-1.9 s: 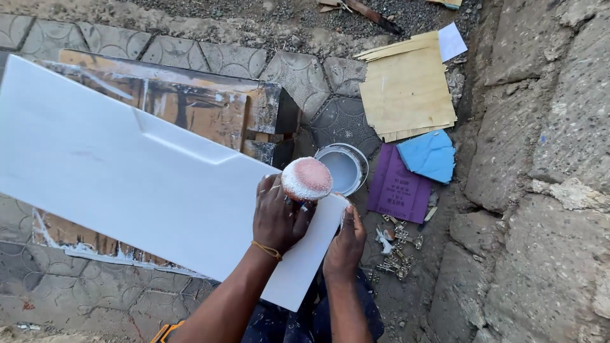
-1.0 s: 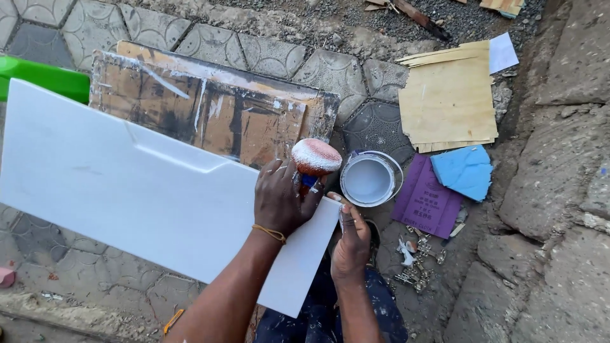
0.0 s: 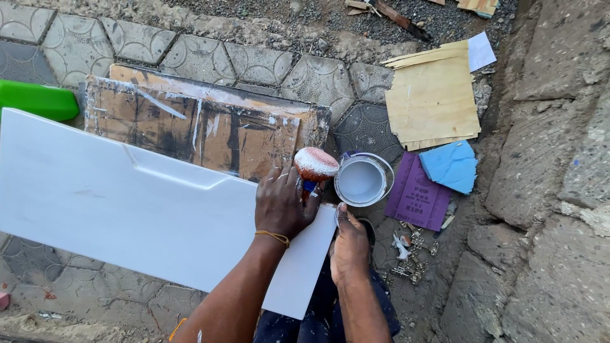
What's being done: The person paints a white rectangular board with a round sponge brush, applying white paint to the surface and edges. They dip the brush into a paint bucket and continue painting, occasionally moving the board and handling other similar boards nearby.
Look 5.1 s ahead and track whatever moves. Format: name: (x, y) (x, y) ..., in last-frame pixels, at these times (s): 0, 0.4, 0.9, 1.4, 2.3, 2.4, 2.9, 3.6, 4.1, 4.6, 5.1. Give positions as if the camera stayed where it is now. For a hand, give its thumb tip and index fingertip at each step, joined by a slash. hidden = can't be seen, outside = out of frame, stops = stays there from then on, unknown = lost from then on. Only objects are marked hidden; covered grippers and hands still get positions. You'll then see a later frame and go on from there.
white rectangular board: (162, 210) (166, 208) (166, 212) (166, 211) (200, 241) (200, 241) (200, 241) (200, 241) (200, 241) (200, 241) (175, 249)
round orange sponge brush: (315, 167) (319, 169) (317, 170) (317, 170) outside outside (249, 335) (215, 300) (278, 342) (305, 281) (307, 199)
dark sandpaper with green backing: hidden hidden hidden hidden (234, 244) (234, 244) (234, 244) (243, 257) (303, 335) (357, 338) (348, 250)
left hand: (315, 190)/(296, 165) (317, 194)/(298, 170) (315, 195)/(299, 174) (313, 199)/(300, 182) outside outside (251, 328)/(252, 324) (219, 295)/(226, 292) outside/(290, 338) (320, 295)/(306, 290) (320, 224)/(294, 217)
right hand: (344, 203)/(331, 201) (345, 206)/(336, 206) (347, 207)/(330, 207) (346, 206)/(330, 206) outside outside (262, 316)/(258, 314) (246, 269)/(247, 262) outside/(307, 311) (351, 339)/(349, 303) (346, 226)/(345, 214)

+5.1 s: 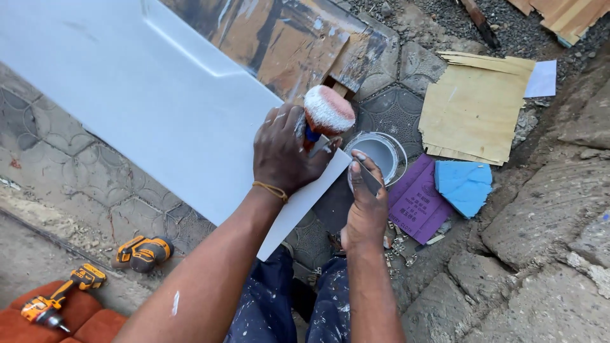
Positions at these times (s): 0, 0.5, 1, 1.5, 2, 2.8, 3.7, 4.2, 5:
white rectangular board: (152, 110) (158, 87) (165, 90) (176, 108) (171, 103) (171, 91) (171, 94) (174, 94) (170, 91)
dark sandpaper with green backing: (345, 198) (346, 192) (343, 192) (346, 204) (331, 199) (350, 182) (338, 207) (334, 206) (324, 213)
left hand: (329, 150)/(305, 129) (328, 145)/(311, 118) (327, 145)/(309, 116) (328, 148)/(308, 122) (348, 148)/(312, 120) (331, 144)/(311, 118) (326, 139)/(312, 117) stops
right hand: (359, 164)/(360, 155) (352, 160)/(348, 150) (354, 159)/(355, 153) (355, 184)/(366, 177) (352, 173)/(349, 164) (372, 150)/(356, 146) (357, 161)/(348, 170) (347, 159)/(346, 161) (360, 159)/(345, 165)

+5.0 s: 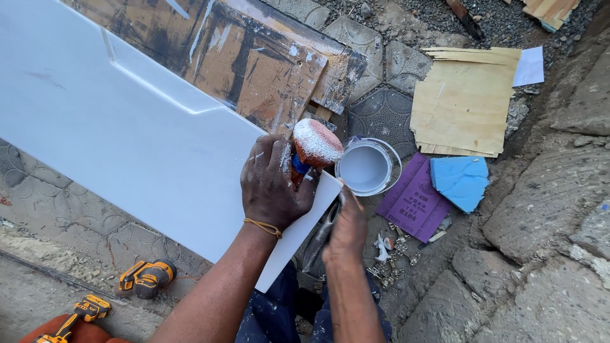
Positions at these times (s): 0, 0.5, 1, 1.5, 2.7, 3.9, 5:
white rectangular board: (143, 135) (136, 130) (140, 130) (136, 132) (128, 125) (138, 122) (138, 127)
round orange sponge brush: (315, 146) (317, 143) (316, 140) (317, 142) (306, 136) stops
dark sandpaper with green backing: (320, 238) (321, 241) (321, 239) (341, 234) (337, 212) (337, 214) (338, 235)
left hand: (313, 168)/(294, 150) (311, 168)/(295, 150) (314, 166)/(290, 142) (315, 164)/(296, 147) (304, 160)/(289, 145) (313, 159)/(292, 141) (312, 156)/(293, 145)
right hand: (351, 182)/(336, 188) (343, 185)/(342, 190) (342, 187)/(346, 184) (382, 175)/(352, 187) (366, 154)/(348, 180) (375, 145)/(359, 168) (343, 180)/(342, 191)

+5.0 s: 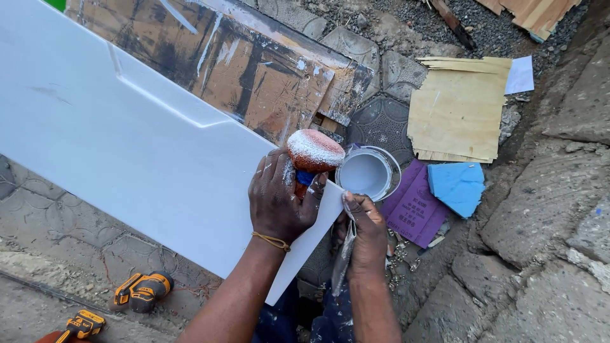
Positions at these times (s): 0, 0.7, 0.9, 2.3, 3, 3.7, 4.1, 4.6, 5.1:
white rectangular board: (148, 148) (146, 145) (145, 144) (151, 149) (161, 163) hidden hidden (202, 191) (202, 191)
round orange sponge brush: (315, 153) (316, 151) (314, 151) (311, 154) (311, 151) (189, 280) (156, 273) (187, 276) outside
dark sandpaper with green backing: (344, 250) (341, 235) (341, 231) (337, 234) (359, 260) (242, 261) (231, 230) stops
worn grey sandpaper: hidden hidden hidden hidden hidden (210, 230) (210, 230) (209, 275) (307, 338)
left hand: (320, 173)/(300, 162) (319, 174)/(300, 162) (319, 174)/(297, 162) (318, 174)/(298, 168) (316, 178)/(297, 158) (195, 278)/(198, 282) (157, 274)/(164, 265) (193, 280)/(197, 274) outside/(254, 315)
right hand: (347, 195)/(346, 205) (378, 157)/(365, 184) (377, 169)/(360, 191) (345, 180)/(336, 190) (372, 203)/(368, 216) (237, 235)/(241, 240) (225, 219)/(227, 216) (203, 279)/(208, 267) (295, 329)/(299, 313)

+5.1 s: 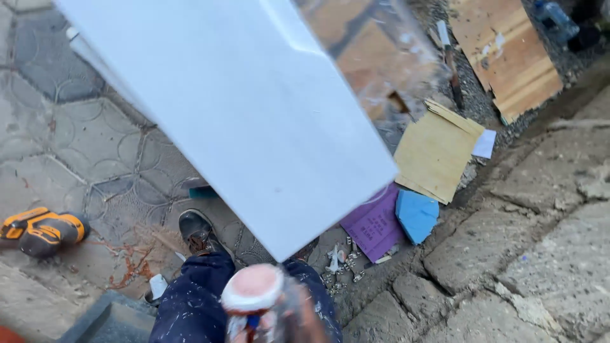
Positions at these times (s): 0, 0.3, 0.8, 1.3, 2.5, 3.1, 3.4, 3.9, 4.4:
white rectangular board: (238, 110) (214, 85) (192, 61) (204, 50) (205, 47) (206, 49) (210, 50) (208, 54) (207, 58)
round orange sponge brush: (253, 293) (417, 130) (411, 130) (414, 123) (416, 109) (423, 112) (425, 113) (416, 114) (416, 116)
worn grey sandpaper: (291, 310) (387, 240) (363, 214) (363, 215) (362, 222) (355, 216) (357, 214) (353, 226) (389, 202)
left hand: (300, 290)/(290, 256) (411, 163)/(392, 147) (400, 154)/(389, 131) (413, 149)/(388, 133) (414, 134)/(396, 118) (425, 137)/(399, 128) (427, 137)/(400, 132) (415, 135)/(399, 126) (416, 133)/(394, 125)
right hand: (290, 295)/(288, 282) (417, 208)/(403, 204) (411, 155)/(396, 167) (400, 180)/(383, 183) (399, 193)/(388, 200) (395, 183)/(375, 188) (396, 176)/(375, 185) (390, 207)/(379, 212) (374, 225)/(400, 168)

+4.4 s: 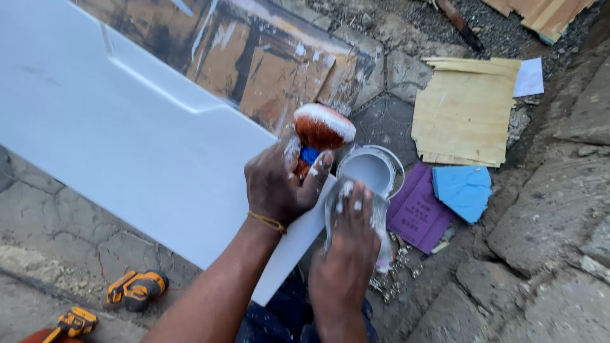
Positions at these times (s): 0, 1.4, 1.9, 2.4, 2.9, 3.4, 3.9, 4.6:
white rectangular board: (143, 136) (138, 134) (135, 137) (133, 139) (131, 139) (135, 143) (129, 143) (138, 150)
worn grey sandpaper: (356, 214) (344, 227) (341, 229) (338, 230) (338, 229) (341, 229) (342, 231) (359, 222)
left hand: (324, 150)/(308, 144) (323, 155)/(310, 153) (324, 156)/(307, 145) (324, 156)/(308, 152) (324, 156)/(309, 151) (323, 156)/(308, 155) stops
right hand: (340, 246)/(345, 180) (355, 184)/(366, 187) (350, 196)/(362, 203) (353, 191)/(359, 198) (351, 194)/(361, 207) (349, 191)/(360, 202) (351, 193)/(360, 201) (370, 182)/(384, 189)

